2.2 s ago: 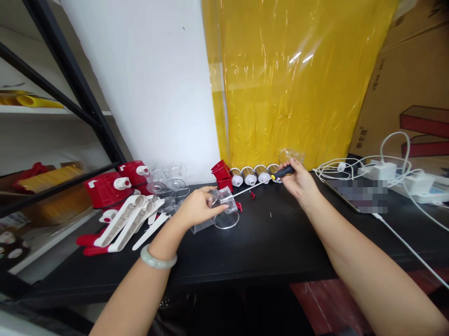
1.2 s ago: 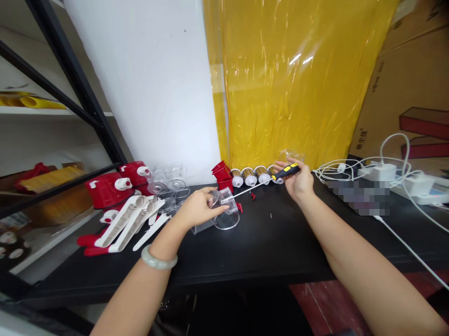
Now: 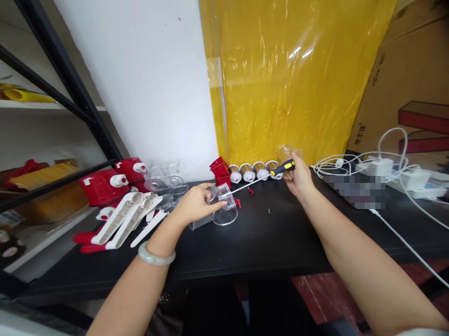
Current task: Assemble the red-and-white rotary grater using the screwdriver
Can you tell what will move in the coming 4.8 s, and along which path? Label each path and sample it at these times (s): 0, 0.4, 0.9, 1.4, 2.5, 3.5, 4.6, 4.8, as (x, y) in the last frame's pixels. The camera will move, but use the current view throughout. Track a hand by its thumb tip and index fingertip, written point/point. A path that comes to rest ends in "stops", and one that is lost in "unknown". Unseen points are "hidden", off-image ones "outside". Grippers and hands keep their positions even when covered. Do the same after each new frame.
left hand: (225, 204)/(204, 209) (225, 204)/(204, 208) (225, 204)/(204, 209) (225, 203)/(204, 208) (227, 211)/(215, 209) (227, 206)/(211, 210) (227, 206)/(206, 209) (226, 206)/(206, 208)
right hand: (292, 150)/(292, 163) (294, 153)/(286, 155) (291, 153)/(287, 156) (294, 152)/(291, 155) (303, 151)/(292, 157) (305, 152)/(289, 157) (288, 159)/(286, 157) (294, 163)/(293, 168)

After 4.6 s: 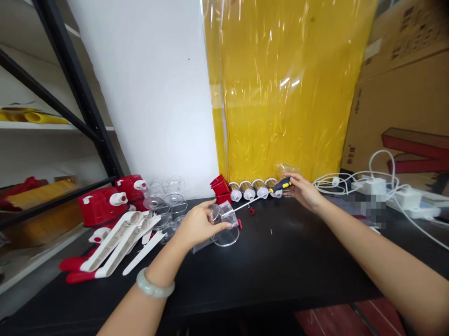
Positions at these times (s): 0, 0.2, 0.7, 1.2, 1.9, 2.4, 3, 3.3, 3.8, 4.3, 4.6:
black and yellow screwdriver: (272, 190) (277, 199) (279, 196) (277, 196) (276, 192) (277, 195) stops
right hand: (290, 178)/(287, 176) (295, 182)/(295, 187) (300, 182)/(296, 183) (295, 186)/(295, 182) (301, 184)/(298, 180) (298, 183)/(302, 181) (301, 182)/(305, 182) (302, 181)/(301, 182) (295, 185)/(295, 187) (299, 183)/(300, 185) (298, 184)/(299, 182)

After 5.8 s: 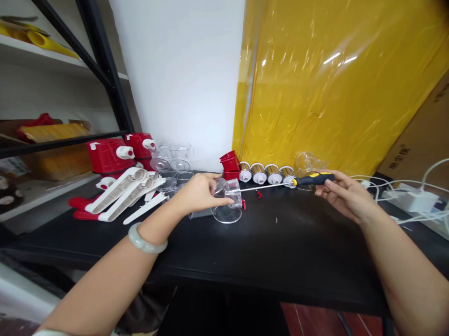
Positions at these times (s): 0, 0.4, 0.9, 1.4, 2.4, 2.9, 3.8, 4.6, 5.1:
left hand: (233, 203)/(210, 200) (232, 205)/(213, 193) (233, 204)/(223, 175) (234, 202)/(230, 181) stops
right hand: (325, 181)/(320, 175) (322, 176)/(320, 172) (329, 179)/(324, 187) (337, 173)/(326, 178) (330, 178)/(322, 171) (319, 177)/(319, 176) (325, 174)/(322, 174) (319, 178)/(314, 184) (329, 180)/(319, 178)

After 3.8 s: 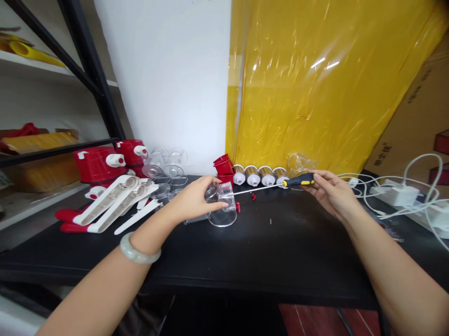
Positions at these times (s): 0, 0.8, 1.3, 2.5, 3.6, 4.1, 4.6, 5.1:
right hand: (314, 175)/(312, 174) (308, 178)/(305, 184) (317, 181)/(309, 179) unknown

